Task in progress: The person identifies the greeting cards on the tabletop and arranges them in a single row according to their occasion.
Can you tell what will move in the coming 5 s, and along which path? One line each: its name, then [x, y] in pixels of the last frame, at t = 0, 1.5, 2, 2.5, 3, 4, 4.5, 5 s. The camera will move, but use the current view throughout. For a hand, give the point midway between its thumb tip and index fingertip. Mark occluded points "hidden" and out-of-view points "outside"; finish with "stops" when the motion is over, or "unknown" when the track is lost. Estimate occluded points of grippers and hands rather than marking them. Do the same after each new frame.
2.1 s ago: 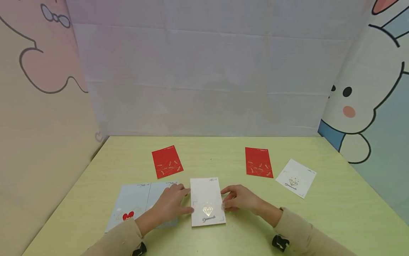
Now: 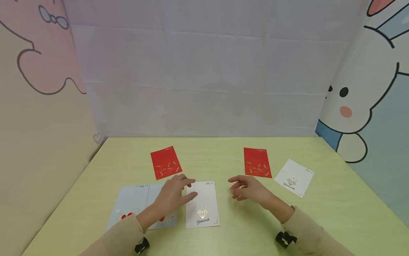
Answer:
left hand: [195, 189] [229, 161] [252, 169] [271, 174] [277, 178] [286, 183] stops
right hand: [228, 186] [312, 160] [325, 168] [324, 173] [322, 175] [317, 177] [315, 177] [309, 178]

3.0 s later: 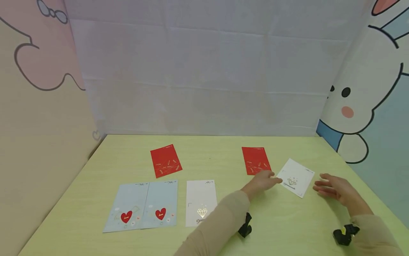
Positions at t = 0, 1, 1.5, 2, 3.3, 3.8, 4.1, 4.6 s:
white card with gold diamond: [295, 177] [295, 177] [294, 177] [296, 177] [286, 175] [276, 175] [270, 176] [260, 179]
left hand: [277, 178] [287, 183] [286, 182] [285, 182] [271, 176] [261, 172] [254, 171] [244, 174]
right hand: [323, 175] [317, 178] [315, 177] [309, 179] [298, 176] [288, 173] [282, 172] [272, 172]

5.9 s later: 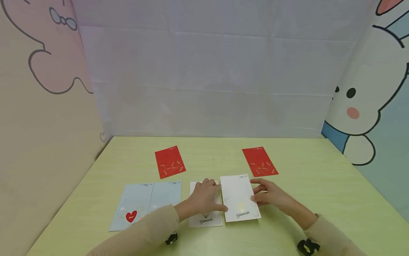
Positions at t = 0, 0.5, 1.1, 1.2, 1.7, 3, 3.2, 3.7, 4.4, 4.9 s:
left hand: [224, 199] [222, 202] [221, 203] [220, 203] [221, 204] [225, 157] [230, 153] [241, 153] [252, 159] [255, 160]
right hand: [249, 189] [247, 193] [246, 195] [246, 195] [245, 196] [281, 160] [283, 157] [287, 158] [285, 160] [280, 162]

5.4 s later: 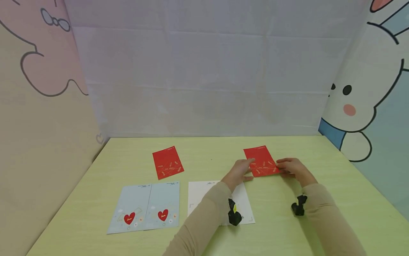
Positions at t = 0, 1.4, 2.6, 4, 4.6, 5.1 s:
red card with gold pattern: [262, 161] [265, 166] [276, 185] [271, 200] stops
left hand: [252, 160] [250, 161] [260, 185] [255, 204] stops
right hand: [276, 164] [279, 168] [287, 180] [281, 194] stops

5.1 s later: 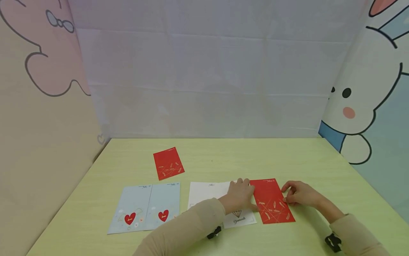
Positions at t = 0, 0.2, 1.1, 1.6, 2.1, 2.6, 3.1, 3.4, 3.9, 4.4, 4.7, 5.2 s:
white card with gold diamond: [240, 210] [239, 208] [236, 203] stops
left hand: [255, 204] [254, 205] [250, 209] [234, 183] [178, 154] [156, 155] [154, 158] [153, 159] unknown
right hand: [281, 197] [281, 197] [281, 197] [284, 186] [269, 156] [240, 147] [213, 148] [201, 150] [188, 156] [182, 159] stops

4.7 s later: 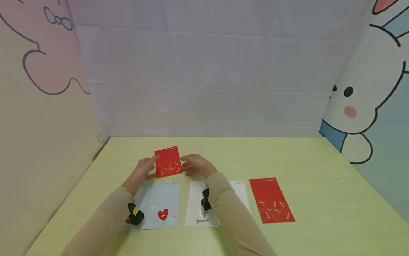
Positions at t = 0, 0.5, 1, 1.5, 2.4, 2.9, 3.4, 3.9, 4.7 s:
red card with gold pattern: [168, 162] [170, 161] [181, 155] [196, 154] [217, 158] [229, 162] [246, 167] [264, 172] [287, 181]
left hand: [153, 159] [156, 160] [166, 155] [181, 154] [202, 157] [215, 159] [232, 163] [250, 167] [273, 177]
right hand: [181, 159] [183, 160] [191, 155] [208, 153] [228, 158] [241, 161] [257, 160] [274, 162] [295, 170]

